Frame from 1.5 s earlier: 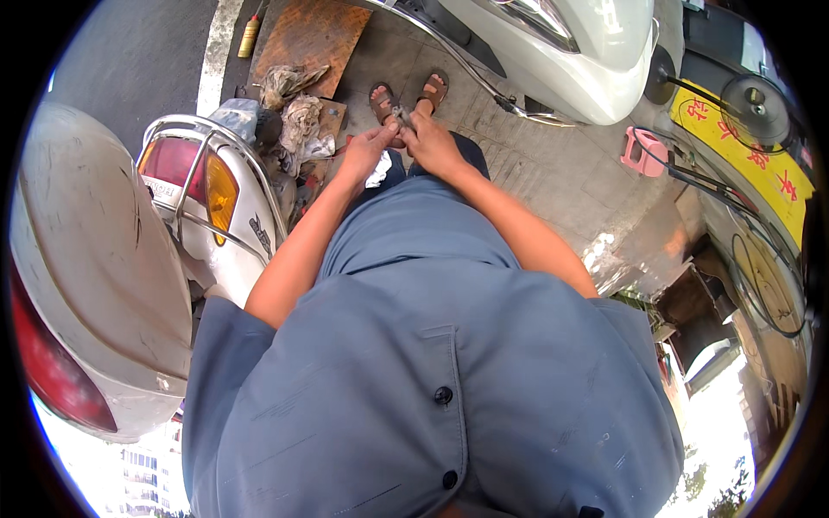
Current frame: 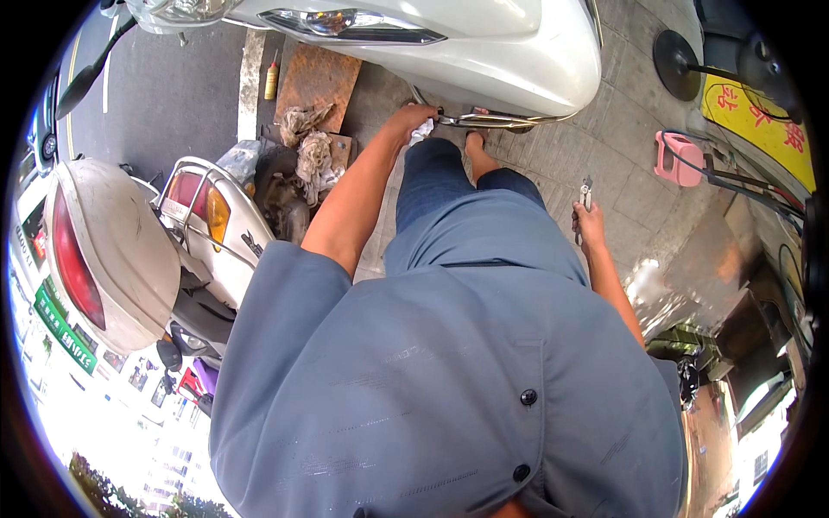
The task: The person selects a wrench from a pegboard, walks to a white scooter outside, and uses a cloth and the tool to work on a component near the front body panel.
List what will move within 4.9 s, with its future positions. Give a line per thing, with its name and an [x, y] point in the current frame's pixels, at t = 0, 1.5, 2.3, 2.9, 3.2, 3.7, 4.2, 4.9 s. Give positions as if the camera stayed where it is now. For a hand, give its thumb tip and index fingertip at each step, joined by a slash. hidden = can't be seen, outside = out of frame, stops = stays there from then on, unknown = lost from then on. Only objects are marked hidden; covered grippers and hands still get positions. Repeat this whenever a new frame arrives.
metal pliers: [586, 197] [596, 187] [458, 134] [365, 178] [403, 166] [458, 215] [426, 228] [424, 174]
crumpled white cloth: [422, 131] [410, 120] [436, 172] [358, 195] [401, 197] [456, 242] [421, 256] [415, 194]
left hand: [438, 112]/[438, 118] [422, 96]/[423, 96] [440, 132]/[454, 145] [366, 162]/[369, 166] [411, 172]/[407, 175] [464, 213]/[461, 218] [430, 225]/[428, 231] [429, 178]/[422, 176]
right hand: [575, 200]/[576, 203] [587, 191]/[588, 199] [465, 145]/[471, 139] [419, 161]/[423, 156] [459, 111]/[461, 109] [456, 103]/[456, 102] [455, 99]/[454, 97] [465, 109]/[458, 111]

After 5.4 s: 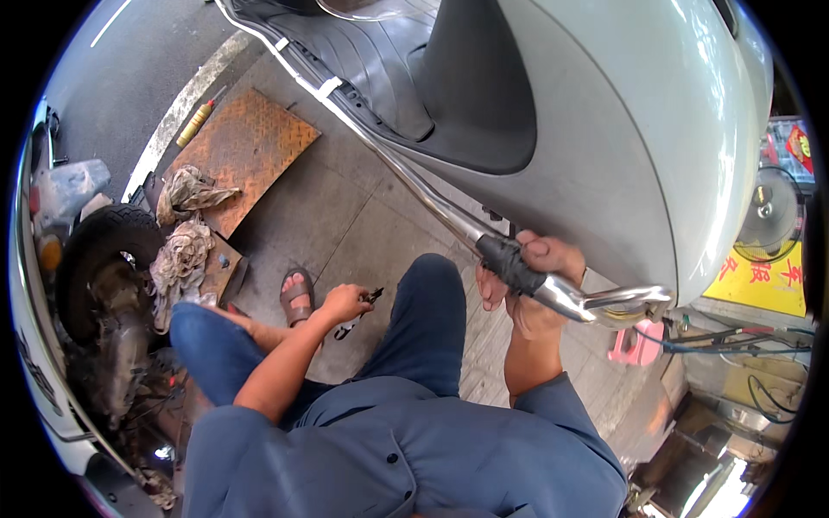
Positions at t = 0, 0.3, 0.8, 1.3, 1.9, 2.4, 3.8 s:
metal pliers: [359, 311] [350, 308] [346, 298] hidden hidden hidden hidden
crumpled white cloth: hidden hidden hidden [341, 278] [383, 282] [367, 265] hidden
left hand: [370, 308]/[364, 299] [362, 302]/[353, 295] [355, 294]/[345, 284] [360, 246]/[357, 233] [428, 234]/[416, 156] [413, 198]/[413, 134] [416, 230]/[377, 231]
right hand: [533, 293]/[527, 241] [518, 257]/[521, 211] [512, 244]/[519, 198] [487, 235]/[489, 209] [468, 236]/[470, 209] [464, 267]/[471, 240] [455, 251]/[489, 211]

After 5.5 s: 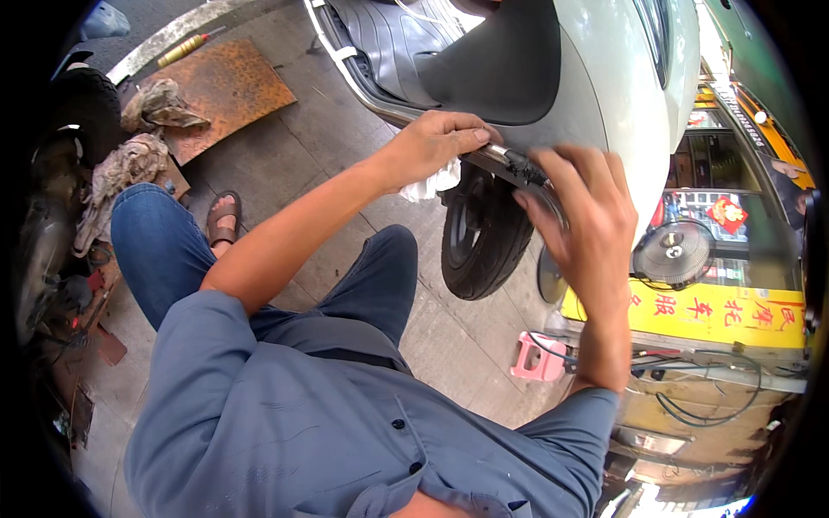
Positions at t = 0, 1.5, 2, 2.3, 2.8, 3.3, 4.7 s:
crumpled white cloth: [431, 183] [460, 179] [463, 182] [466, 184] [466, 188] [452, 187] [431, 182]
piece of black tape wrap: [523, 167] [516, 160] [516, 158] [514, 159] [536, 153] [559, 183] [477, 209]
left hand: [485, 136]/[496, 141] [501, 128]/[508, 142] [502, 131]/[509, 143] [506, 135]/[510, 148] [507, 137]/[511, 149] [501, 135]/[507, 151] [483, 138]/[492, 144]
right hand: [535, 191]/[542, 170] [537, 155]/[540, 144] [541, 164]/[540, 149] [539, 164]/[537, 152] [549, 137]/[554, 131] [581, 190]/[586, 177] [462, 228]/[478, 221]

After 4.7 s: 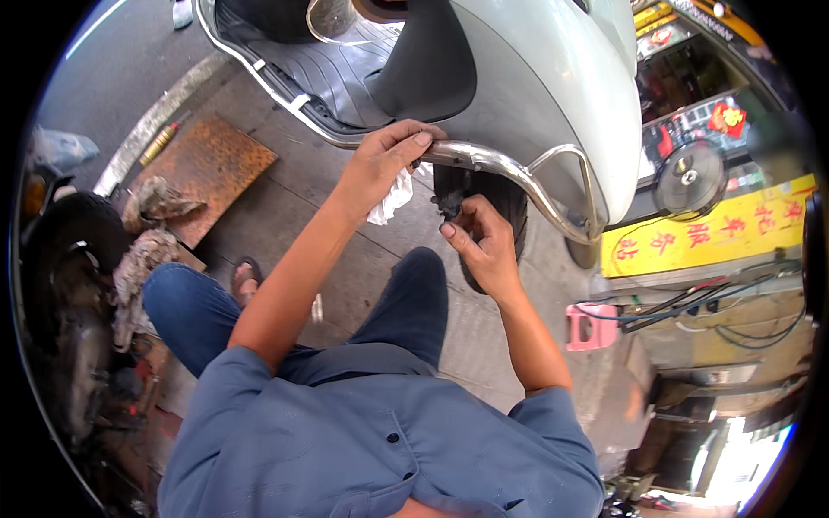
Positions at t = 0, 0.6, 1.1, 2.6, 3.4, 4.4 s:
crumpled white cloth: [392, 197] [314, 229] [325, 223] [347, 193] [363, 140] [302, 205]
piece of black tape wrap: [448, 205] [344, 181] [363, 165] [387, 168] hidden [347, 171]
left hand: [424, 137]/[438, 139] [341, 171]/[339, 164] [344, 161]/[336, 152] [393, 155]/[406, 129] [415, 104]/[390, 110] [341, 147]/[342, 144]
right hand: [439, 228]/[455, 215] [342, 210]/[343, 181] [376, 185]/[394, 159] [443, 163]/[456, 155] [434, 141]/[445, 130] [427, 184]/[437, 170]

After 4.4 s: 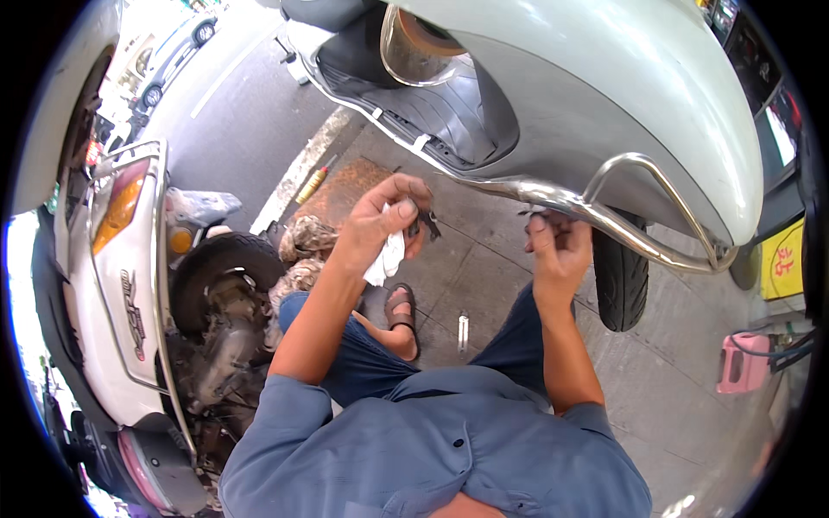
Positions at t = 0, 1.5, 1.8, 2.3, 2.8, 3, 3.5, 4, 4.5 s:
crumpled white cloth: [386, 258] [422, 290] [423, 281] [424, 272] [463, 219] [466, 218] [443, 234] [414, 254] [416, 216]
piece of black tape wrap: [427, 223] [445, 245] [445, 258] [445, 277] [465, 261] [454, 265] [460, 271] [443, 258] [423, 243]
left hand: [412, 203]/[423, 197] [440, 249]/[442, 246] [434, 250]/[435, 239] [443, 228]/[437, 207] [510, 200]/[501, 162] [510, 200]/[503, 162] [483, 222]/[476, 171] [394, 220]/[417, 218] [404, 217]/[408, 204]
right hand: [526, 221]/[539, 203] [449, 253]/[452, 244] [441, 245]/[441, 238] [448, 270]/[455, 266] [457, 264]/[467, 260] [446, 271]/[457, 267] [457, 274]/[468, 271] [419, 252]/[422, 241] [423, 227]/[423, 208]

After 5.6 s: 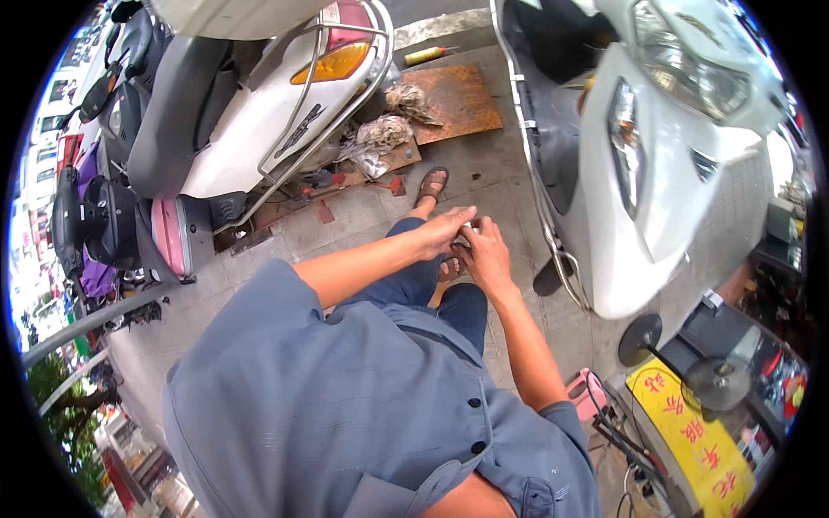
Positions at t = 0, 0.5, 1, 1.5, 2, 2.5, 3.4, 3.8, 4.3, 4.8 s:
crumpled white cloth: [465, 232] [529, 338] [467, 377] [524, 403] [607, 432] [668, 402] [715, 302] [647, 290] [603, 330] [582, 284]
piece of black tape wrap: [459, 245] [480, 291] [479, 373] [532, 397] [616, 428] hidden hidden hidden hidden hidden
left hand: [470, 209]/[476, 216] [484, 305]/[496, 284] [468, 373]/[476, 367] [524, 411]/[531, 398] [613, 432]/[609, 429] [672, 400]/[668, 400] [718, 294]/[716, 290] [650, 279]/[648, 274] [592, 328]/[595, 323] [560, 288]/[568, 288]
right hand: [461, 246]/[461, 230] [526, 336]/[533, 335] [494, 375]/[482, 372] [540, 396]/[529, 393] [621, 429]/[617, 428] [671, 408]/[668, 404] [721, 310]/[719, 299] [705, 295]/[703, 298] [731, 223]/[726, 222] [732, 223]/[729, 221]

